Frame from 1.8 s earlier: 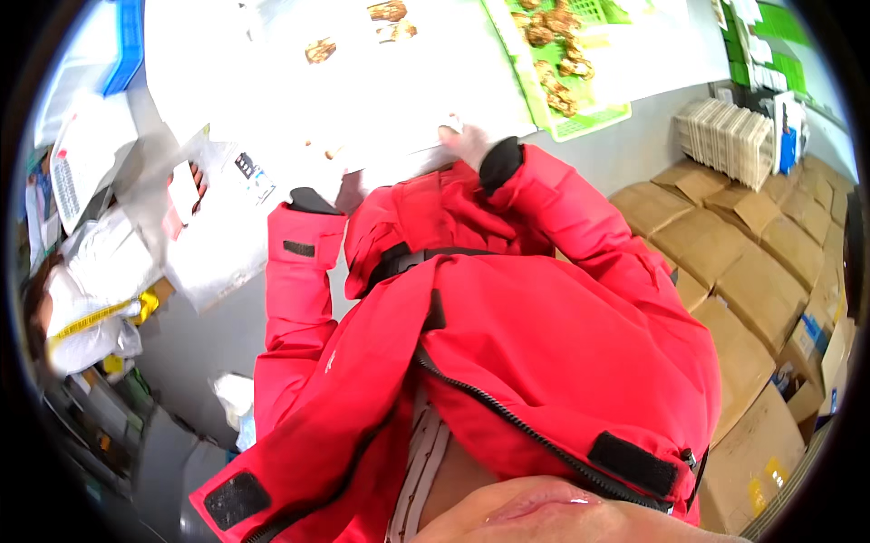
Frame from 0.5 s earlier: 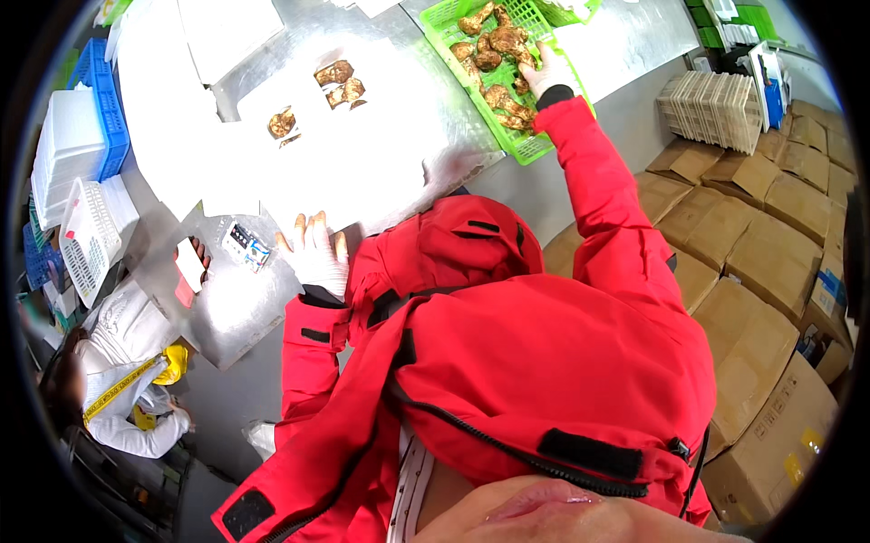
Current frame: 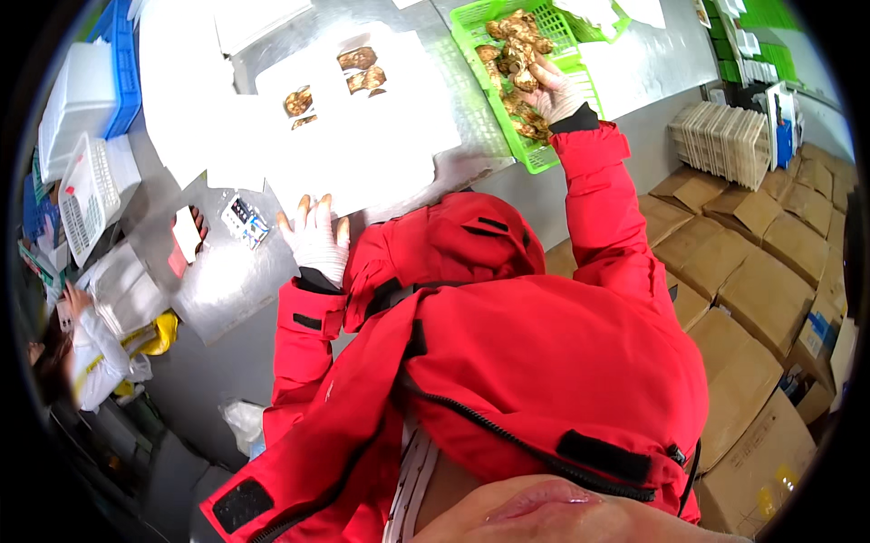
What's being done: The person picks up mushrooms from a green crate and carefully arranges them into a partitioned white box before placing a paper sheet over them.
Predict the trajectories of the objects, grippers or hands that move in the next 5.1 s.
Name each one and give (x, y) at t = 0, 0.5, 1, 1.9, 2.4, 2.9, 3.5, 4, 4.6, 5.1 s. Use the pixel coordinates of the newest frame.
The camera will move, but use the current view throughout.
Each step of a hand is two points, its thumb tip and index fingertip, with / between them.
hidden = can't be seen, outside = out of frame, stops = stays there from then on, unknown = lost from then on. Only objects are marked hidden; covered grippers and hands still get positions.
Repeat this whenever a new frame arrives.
large thick brown mushroom: (521, 65) (388, 134) (363, 155) (490, 71) (555, 85) (524, 82) stops
brown mushroom with pale tapered stem: (504, 26) (504, 26) (504, 26) (504, 26) (504, 26) (507, 27) (507, 29) (364, 145) (347, 192) (331, 199)
left hand: (342, 221)/(327, 197) (335, 156)/(322, 126) (321, 146)/(329, 137) (291, 153)/(287, 137) (313, 172)/(298, 155) (324, 202)/(308, 183) (338, 219)/(324, 207) (321, 215)/(301, 197) (334, 201)/(339, 181) (319, 193)/(310, 166)
right hand: (536, 68)/(526, 51) (415, 120)/(392, 141) (384, 165)/(378, 138) (524, 85)/(512, 77) (576, 106)/(567, 94) (532, 25)/(535, 19) (520, 24)/(515, 21) (386, 158)/(373, 145) (398, 115)/(390, 85) (427, 177)/(411, 154)

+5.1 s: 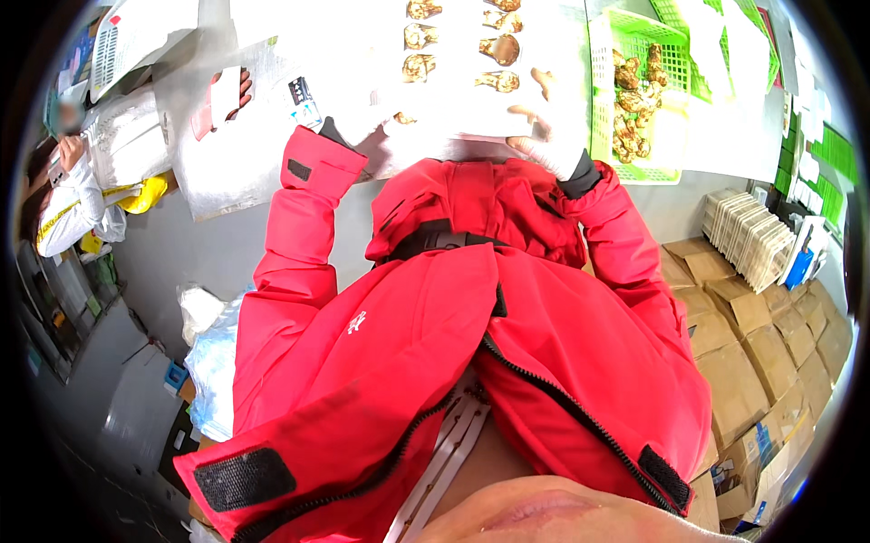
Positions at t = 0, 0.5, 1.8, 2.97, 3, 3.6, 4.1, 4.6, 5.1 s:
large thick brown mushroom: (635, 100) (635, 100) (635, 100) (471, 89) (477, 96) (482, 97) stops
brown mushroom with pale tapered stem: (411, 118) (411, 118) (437, 118) (429, 115) stops
left hand: (399, 104)/(398, 75) (393, 91)/(396, 82) (427, 127)/(432, 96) (427, 121)/(422, 86) (427, 120)/(423, 86) (427, 119)/(429, 97) (425, 121)/(427, 95) (428, 112)/(424, 89) (426, 116)/(431, 98)
right hand: (517, 138)/(515, 109) (523, 124)/(537, 80) (490, 112)/(484, 96) (489, 107)/(479, 72) (488, 109)/(479, 71) (499, 112)/(497, 76) (514, 108)/(499, 75) (510, 107)/(486, 85) (506, 106)/(489, 67)

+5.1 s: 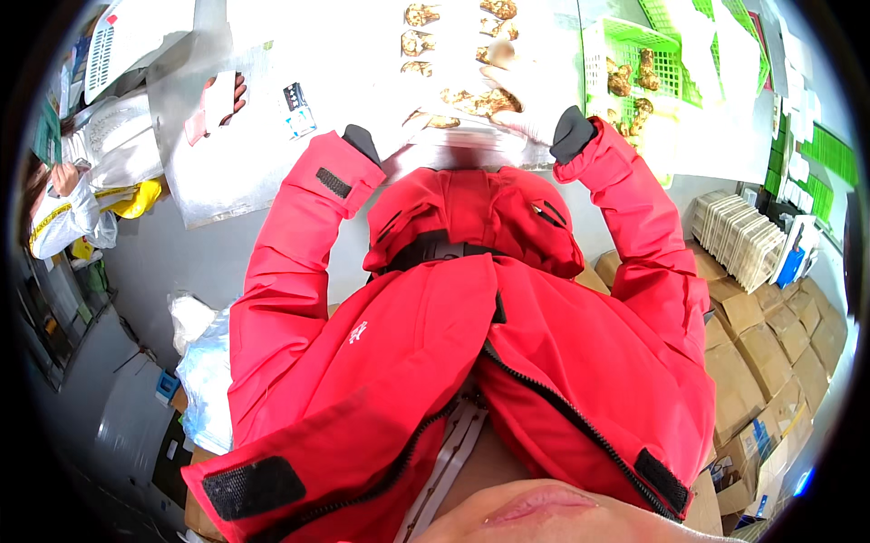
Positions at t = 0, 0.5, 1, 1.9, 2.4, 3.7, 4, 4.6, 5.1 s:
white paper sheet: hidden hidden outside outside outside (454, 44) (457, 39) (451, 38) (446, 41)
left hand: (422, 121)/(428, 103) (430, 122)/(424, 104) (409, 93)/(409, 71) (243, 69)/(232, 70) outside (382, 61)/(366, 30) (414, 83)/(408, 54) (406, 75)/(403, 60) (403, 103)/(414, 85)
right hand: (502, 111)/(486, 73) (499, 105)/(493, 67) (523, 8)/outside outside outside (527, 67)/(527, 34) (518, 79)/(516, 53) (501, 77)/(495, 66) (467, 105)/(459, 86)

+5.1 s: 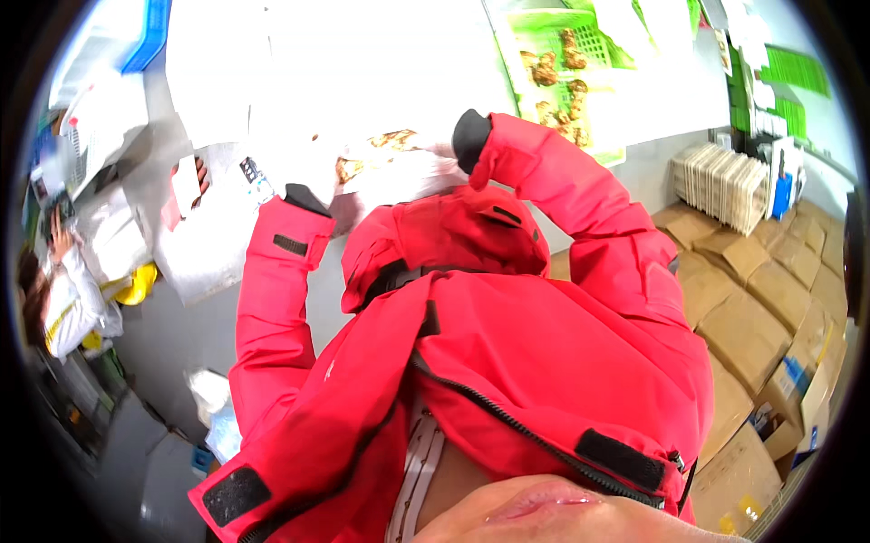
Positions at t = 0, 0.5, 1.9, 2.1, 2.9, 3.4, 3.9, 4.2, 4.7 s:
short round-capped brown mushroom: (545, 69) (542, 74) (359, 128) stops
left hand: (344, 155)/(349, 135) (333, 171)/(329, 147) (340, 139)/(341, 123) (342, 141)/(342, 126) (328, 137)/(321, 122) (324, 114)/(322, 103) (345, 125)/(344, 113) (348, 122)/(345, 115) (330, 115)/(318, 97)
right hand: (402, 141)/(391, 124) (541, 52)/(557, 44) (371, 130)/(353, 120) (374, 130)/(352, 115) (436, 33)/(432, 20) (441, 85)/(447, 53) (424, 90)/(424, 67) (433, 82)/(435, 82) (429, 80)/(437, 80)

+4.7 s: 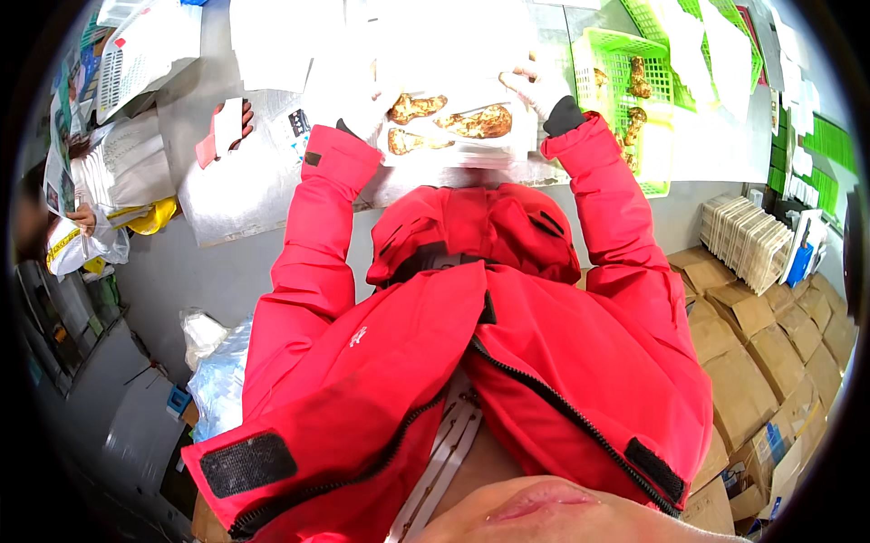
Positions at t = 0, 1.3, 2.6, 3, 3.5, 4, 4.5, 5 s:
long slender brown mushroom: (600, 80) (600, 80) (600, 80) (600, 78) (482, 54) (458, 73) (467, 89) (480, 86)
white paper sheet: (447, 52) (446, 55) (444, 56) (458, 53) (456, 40) (456, 40) (456, 40) (464, 38)
left hand: (397, 85)/(387, 65) (405, 85)/(402, 71) (416, 114)/(420, 99) (417, 103)/(423, 81) (420, 105)/(429, 94) (421, 103)/(422, 86) (422, 104)/(424, 85) (409, 81)/(409, 61)
right hand: (501, 75)/(508, 76) (519, 88)/(528, 63) (505, 95)/(500, 78) (584, 77)/(591, 63) (498, 65)/(494, 32) (466, 91)/(449, 58) (479, 98)/(462, 79) outside

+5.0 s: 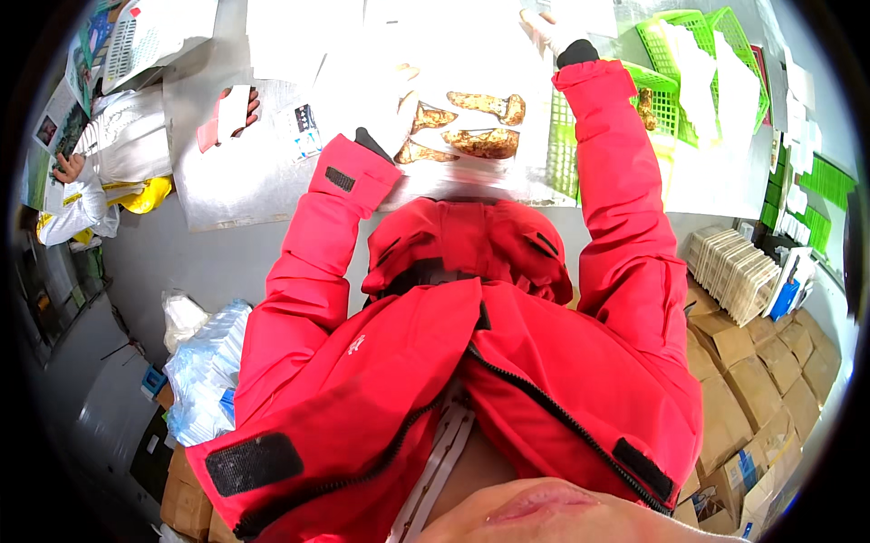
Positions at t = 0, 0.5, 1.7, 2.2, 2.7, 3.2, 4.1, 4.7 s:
mottled tan mushroom: (606, 161) (606, 161) (606, 161) (588, 151) (605, 156) (622, 135) (424, 89) (436, 86)
white paper sheet: (470, 52) (462, 52) (462, 51) (447, 48) (447, 48) (447, 48) (447, 48) (467, 45)
left hand: (414, 93)/(416, 73) (419, 88)/(399, 55) (404, 103)/(403, 80) (401, 118)/(391, 92) (434, 146)/(440, 133) (405, 120)/(401, 102) (423, 92)/(434, 79) (404, 66)/(402, 46)
right hand: (520, 8)/(527, 7) (544, 62)/(538, 54) (543, 93)/(541, 76) (583, 155)/(586, 138) (599, 163)/(610, 153) (626, 157)/(624, 146) (462, 82)/(452, 66) (524, 43)/(519, 44)

